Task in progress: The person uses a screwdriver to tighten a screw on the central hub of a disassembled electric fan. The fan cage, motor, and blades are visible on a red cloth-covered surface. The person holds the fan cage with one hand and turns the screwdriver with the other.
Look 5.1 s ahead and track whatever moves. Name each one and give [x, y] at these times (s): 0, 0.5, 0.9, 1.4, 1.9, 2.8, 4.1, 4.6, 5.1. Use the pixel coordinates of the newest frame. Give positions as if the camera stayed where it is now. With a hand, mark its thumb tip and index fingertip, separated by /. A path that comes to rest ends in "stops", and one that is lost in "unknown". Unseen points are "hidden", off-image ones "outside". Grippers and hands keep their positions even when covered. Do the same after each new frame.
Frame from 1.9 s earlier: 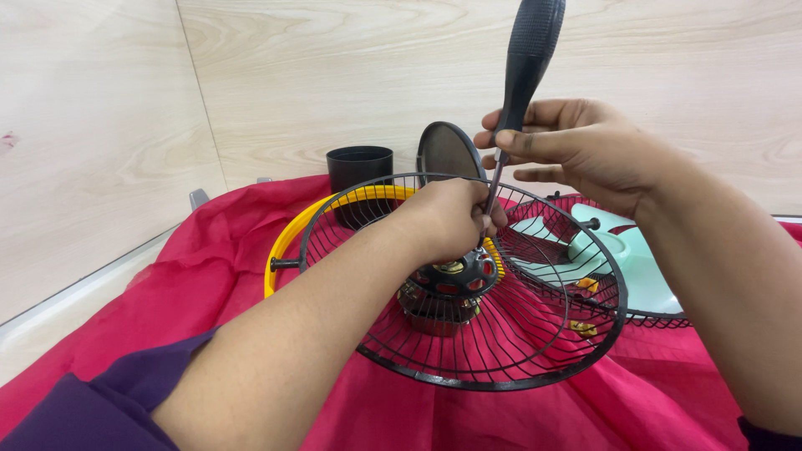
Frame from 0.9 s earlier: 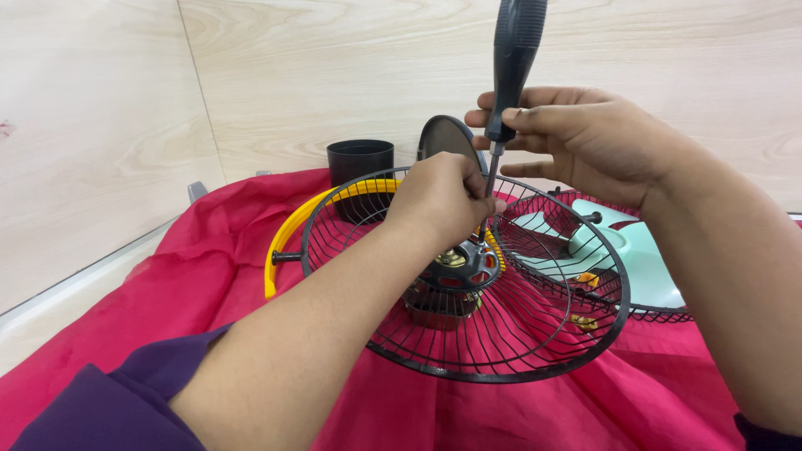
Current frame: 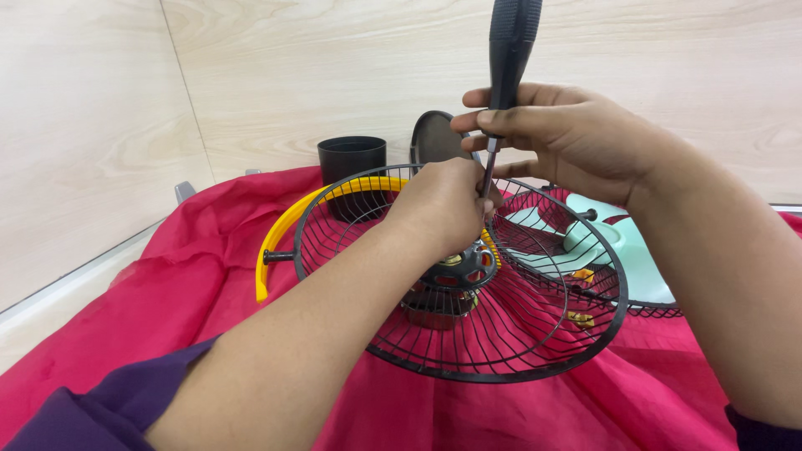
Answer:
black-handled screwdriver: [504, 93] [497, 99] [499, 102] [486, 101] [501, 102] [490, 101] stops
right hand: [493, 118]/[470, 104] [494, 128]/[476, 115] [492, 132]/[489, 122] [495, 128]/[492, 118] [501, 124]/[491, 114] [493, 119]/[475, 111] [494, 129]/[481, 113] [477, 133]/[490, 119] [495, 125]/[481, 112]

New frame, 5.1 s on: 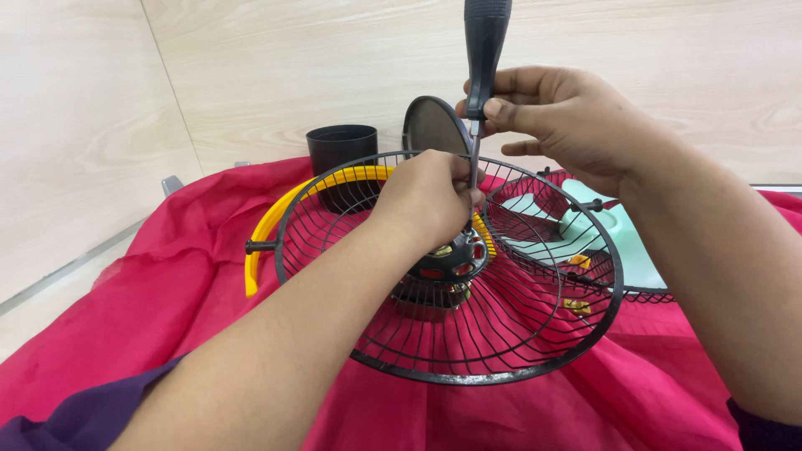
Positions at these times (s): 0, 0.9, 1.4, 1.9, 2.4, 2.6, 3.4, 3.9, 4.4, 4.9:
black-handled screwdriver: [481, 83] [470, 78] [468, 74] [493, 74] [478, 81] [485, 78] [500, 81] [482, 80] [498, 76] [479, 68]
black wire fan cage with attached motor: [446, 258] [446, 256] [443, 252] [441, 249] [443, 253] [444, 253] [445, 254] [445, 254] [436, 250] [431, 243]
left hand: [475, 195]/[473, 189] [477, 194]/[471, 188] [470, 188]/[471, 187] [488, 202]/[474, 196] [475, 198]/[474, 195] [473, 196]/[471, 199] [486, 204]/[477, 199] [480, 206]/[478, 201] [440, 197]/[450, 197] [438, 193]/[444, 197]
right hand: [487, 108]/[473, 95] [461, 110]/[463, 91] [474, 97]/[453, 85] [478, 112]/[487, 100] [479, 110]/[461, 96] [480, 119]/[473, 103] [497, 89]/[463, 90] [475, 99]/[466, 84] [497, 77]/[476, 56] [465, 83]/[459, 80]

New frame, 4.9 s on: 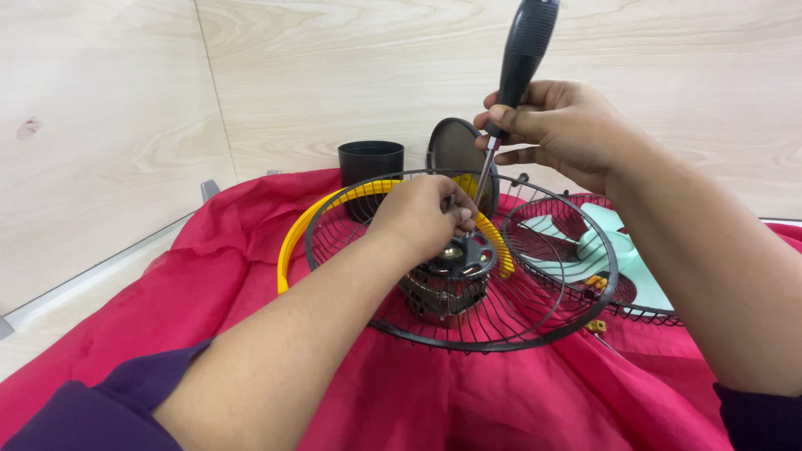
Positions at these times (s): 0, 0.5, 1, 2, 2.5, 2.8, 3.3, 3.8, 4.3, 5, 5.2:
black-handled screwdriver: [509, 98] [501, 99] [515, 104] [529, 110] [519, 110] [511, 108] [541, 113] [508, 106] [504, 106] [520, 107] [502, 103]
black wire fan cage with attached motor: [455, 257] [464, 261] [464, 264] [464, 264] [466, 266] [465, 266] [464, 265] [464, 263] [466, 266] [460, 262] [469, 268]
right hand: [495, 112]/[490, 108] [480, 114]/[494, 112] [498, 102]/[495, 99] [491, 124]/[513, 128] [513, 116]/[495, 116] [491, 128]/[506, 133] [506, 124]/[514, 112] [500, 120]/[500, 123] [475, 125]/[505, 119] [516, 113]/[496, 112] [493, 115]/[485, 117]

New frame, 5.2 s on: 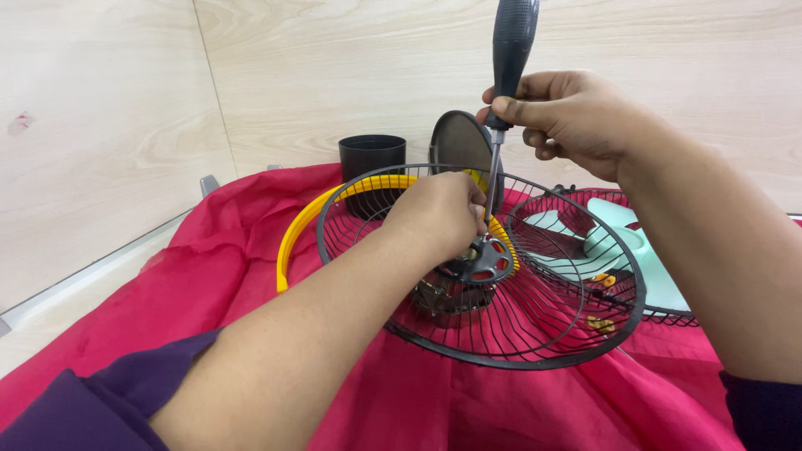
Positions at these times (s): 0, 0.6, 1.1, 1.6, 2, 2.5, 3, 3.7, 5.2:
black-handled screwdriver: [505, 91] [521, 99] [525, 148] [543, 235] [532, 227] [544, 193] [511, 129] [519, 96] [486, 92]
black wire fan cage with attached motor: [471, 262] [468, 261] [388, 220] [401, 236] [378, 221] [399, 241] [407, 246] [420, 247] [423, 248]
left hand: [478, 213]/[477, 207] [474, 209]/[464, 215] [414, 186]/[409, 187] [424, 213]/[422, 215] [380, 178]/[375, 195] [408, 189]/[419, 208] [449, 280]/[410, 219] [475, 287]/[421, 208] [474, 294]/[422, 206]
right hand: [496, 105]/[488, 107] [507, 109]/[520, 123] [564, 188]/[502, 129] [542, 252]/[526, 218] [532, 248]/[515, 207] [567, 205]/[550, 176] [552, 116]/[553, 68] [530, 35]/[553, 7] [498, 81]/outside

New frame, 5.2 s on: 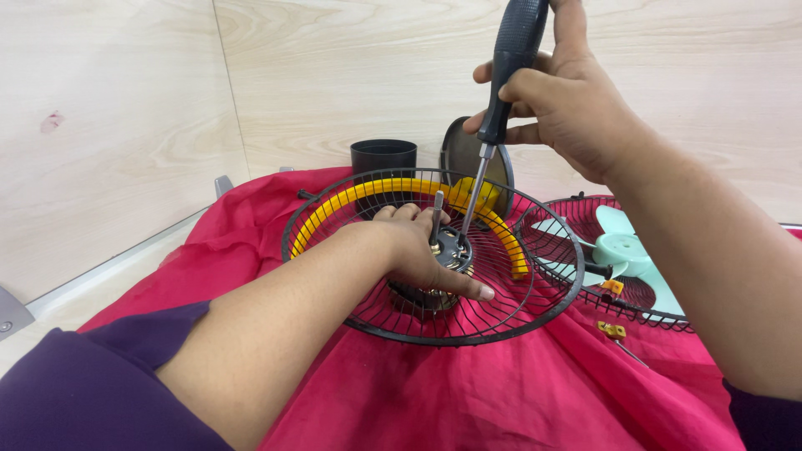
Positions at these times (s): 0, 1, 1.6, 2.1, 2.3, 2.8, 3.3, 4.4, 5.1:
black-handled screwdriver: [500, 100] [495, 104] [494, 102] [482, 102] [493, 103] [480, 104] [478, 105] [485, 105] [485, 110]
right hand: [512, 89]/outside [509, 97]/outside [496, 63]/[484, 14] [496, 64]/[469, 55] [491, 91]/[480, 52] [462, 112]/[470, 68] [429, 125]/[460, 92] [486, 108]/[466, 104] [460, 125]/[467, 113]

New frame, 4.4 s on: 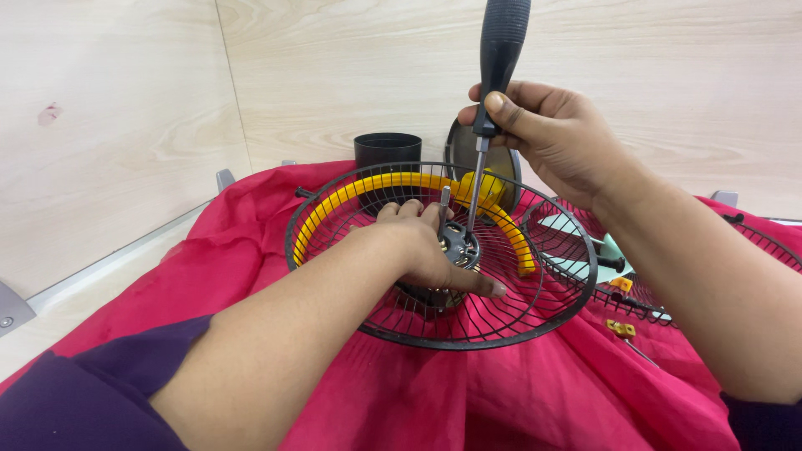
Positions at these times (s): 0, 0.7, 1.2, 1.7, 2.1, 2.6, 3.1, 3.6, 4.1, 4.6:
black-handled screwdriver: [491, 96] [491, 102] [489, 100] [503, 100] [491, 96] [509, 101] [494, 97] [494, 99] [495, 102] [504, 99]
right hand: [492, 100]/[472, 96] [465, 117]/[473, 105] [496, 109]/[471, 104] [490, 129]/[493, 116] [470, 126]/[489, 118] [471, 131]/[507, 119] [458, 120]/[465, 102] [487, 123]/[475, 114] [475, 139]/[499, 126] [467, 130]/[504, 119]

